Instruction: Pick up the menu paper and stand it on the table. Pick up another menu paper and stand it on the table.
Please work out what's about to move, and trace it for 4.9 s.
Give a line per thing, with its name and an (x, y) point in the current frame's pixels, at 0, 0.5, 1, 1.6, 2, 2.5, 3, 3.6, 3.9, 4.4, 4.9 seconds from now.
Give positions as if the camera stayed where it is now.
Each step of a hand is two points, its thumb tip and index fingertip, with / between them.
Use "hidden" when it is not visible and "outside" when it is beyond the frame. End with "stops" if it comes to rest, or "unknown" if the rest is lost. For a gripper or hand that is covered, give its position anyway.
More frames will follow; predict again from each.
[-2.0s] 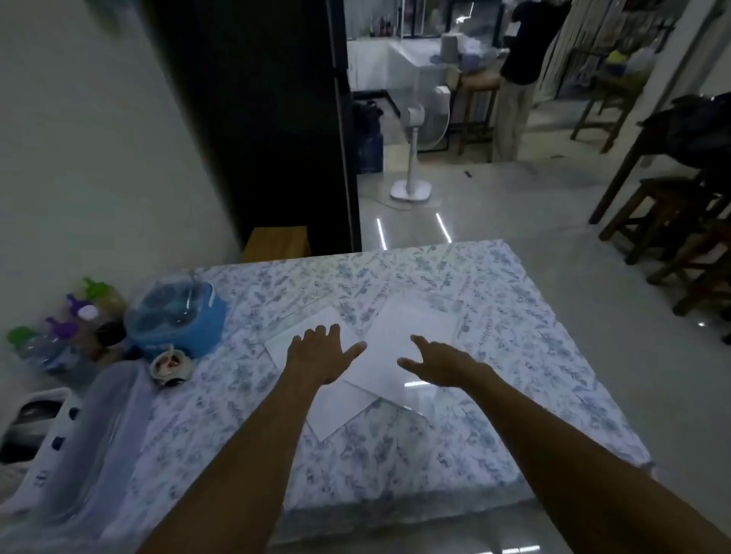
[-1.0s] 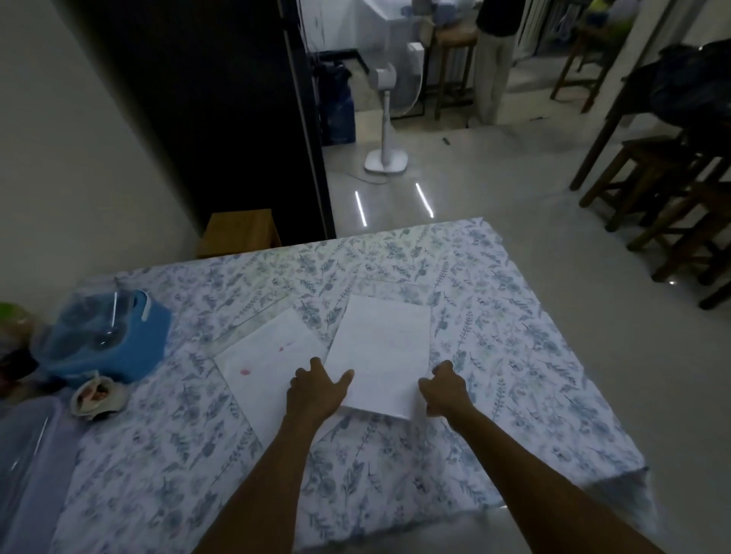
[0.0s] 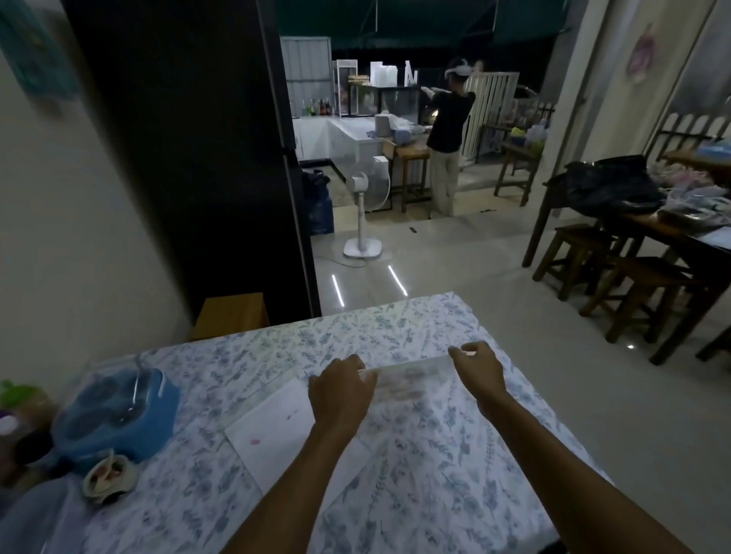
Thai food menu in clear stand: (411, 379) (390, 349) (383, 339) stops
Chinese food menu in clear stand: (288, 440) (288, 440) (288, 440) (288, 440) (288, 440) (288, 440) (288, 440) (288, 440) (288, 440) (284, 456) (256, 484)
left hand: (375, 367)/(361, 367) (354, 316)/(349, 313) (346, 306)/(342, 299) (347, 312)/(334, 290) (339, 321)/(320, 299) (281, 401)/(261, 383) (251, 481)/(233, 465) (280, 469)/(257, 463) (286, 473)/(262, 473) (256, 459)/(234, 464) (190, 472)/(190, 483)
right hand: (453, 345)/(462, 346) (430, 333)/(430, 339) (419, 328)/(420, 328) (414, 328)/(419, 329) (411, 336)/(423, 321) (342, 396)/(354, 378) (301, 465)/(310, 444) (330, 444)/(335, 428) (334, 447)/(343, 429) (327, 439)/(336, 433) (318, 456)/(319, 454)

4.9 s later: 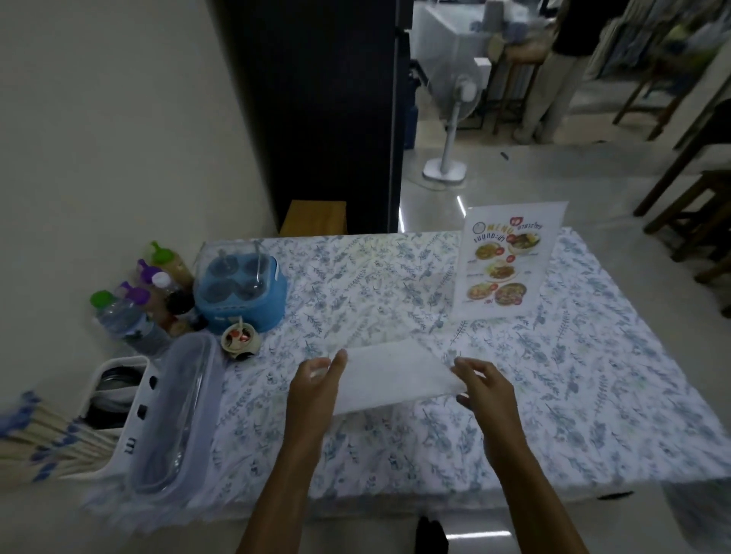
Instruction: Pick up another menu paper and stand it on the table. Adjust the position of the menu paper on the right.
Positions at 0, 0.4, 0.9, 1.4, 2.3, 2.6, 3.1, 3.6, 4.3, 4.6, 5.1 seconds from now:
Chinese food menu in clear stand: (391, 372) (386, 342) (375, 322) (370, 306) (366, 282) (367, 273) stops
left hand: (340, 349)/(333, 358) (340, 306)/(330, 310) (352, 319)/(336, 312) (346, 334)/(334, 324) (347, 313)/(332, 307) (357, 310)/(329, 295) (404, 308)/(375, 281) (475, 300)/(447, 270) (481, 276)/(457, 265) (472, 274)/(460, 276) (473, 273)/(465, 276)
right hand: (459, 361)/(456, 359) (452, 325)/(450, 318) (422, 331)/(422, 331) (418, 320)/(414, 325) (414, 303)/(413, 304) (430, 314)/(435, 304) (487, 329)/(497, 316) (569, 333)/(582, 322) (547, 280)/(555, 268) (540, 276)/(538, 273) (542, 278)/(540, 276)

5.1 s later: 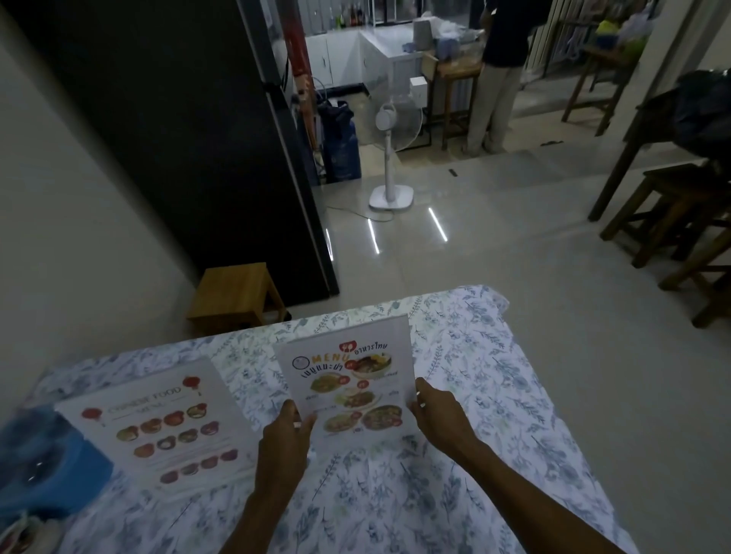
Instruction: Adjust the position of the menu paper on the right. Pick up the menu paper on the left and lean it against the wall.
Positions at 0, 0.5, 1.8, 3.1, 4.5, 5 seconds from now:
Thai food menu in clear stand: (351, 385) (373, 357) (442, 257) (447, 260) stops
Chinese food menu in clear stand: (167, 432) (167, 432) (167, 432) (167, 432) (167, 432) (158, 394)
left hand: (315, 411)/(304, 418) (339, 380)/(331, 379) (417, 270)/(407, 276) (397, 281)/(384, 273) (78, 477)/(59, 467) (116, 388)/(112, 387)
right hand: (411, 398)/(412, 391) (431, 367)/(432, 361) (486, 271)/(490, 270) (478, 294)/(483, 285) (230, 442)/(261, 400) (223, 388)/(216, 375)

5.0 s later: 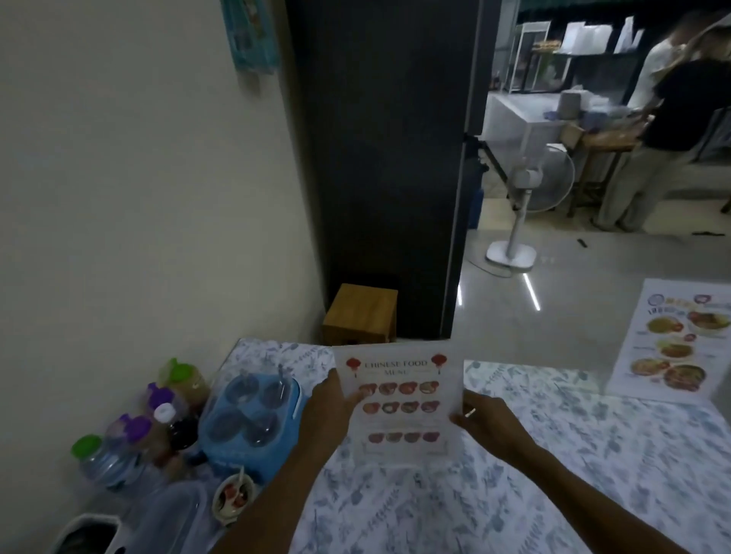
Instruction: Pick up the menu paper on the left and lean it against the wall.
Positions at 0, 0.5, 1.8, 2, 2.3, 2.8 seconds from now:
Chinese food menu in clear stand: (400, 402) (343, 329) (238, 295) (237, 297) (238, 298) (232, 296)
left hand: (375, 385)/(355, 381) (324, 316)/(313, 305) (221, 291)/(217, 301) (227, 292)/(217, 296) (232, 291)/(223, 295) (277, 290)/(265, 299)
right hand: (455, 415)/(445, 400) (395, 350)/(392, 338) (282, 317)/(282, 310) (284, 319)/(285, 312) (285, 333)/(293, 323) (337, 335)/(345, 326)

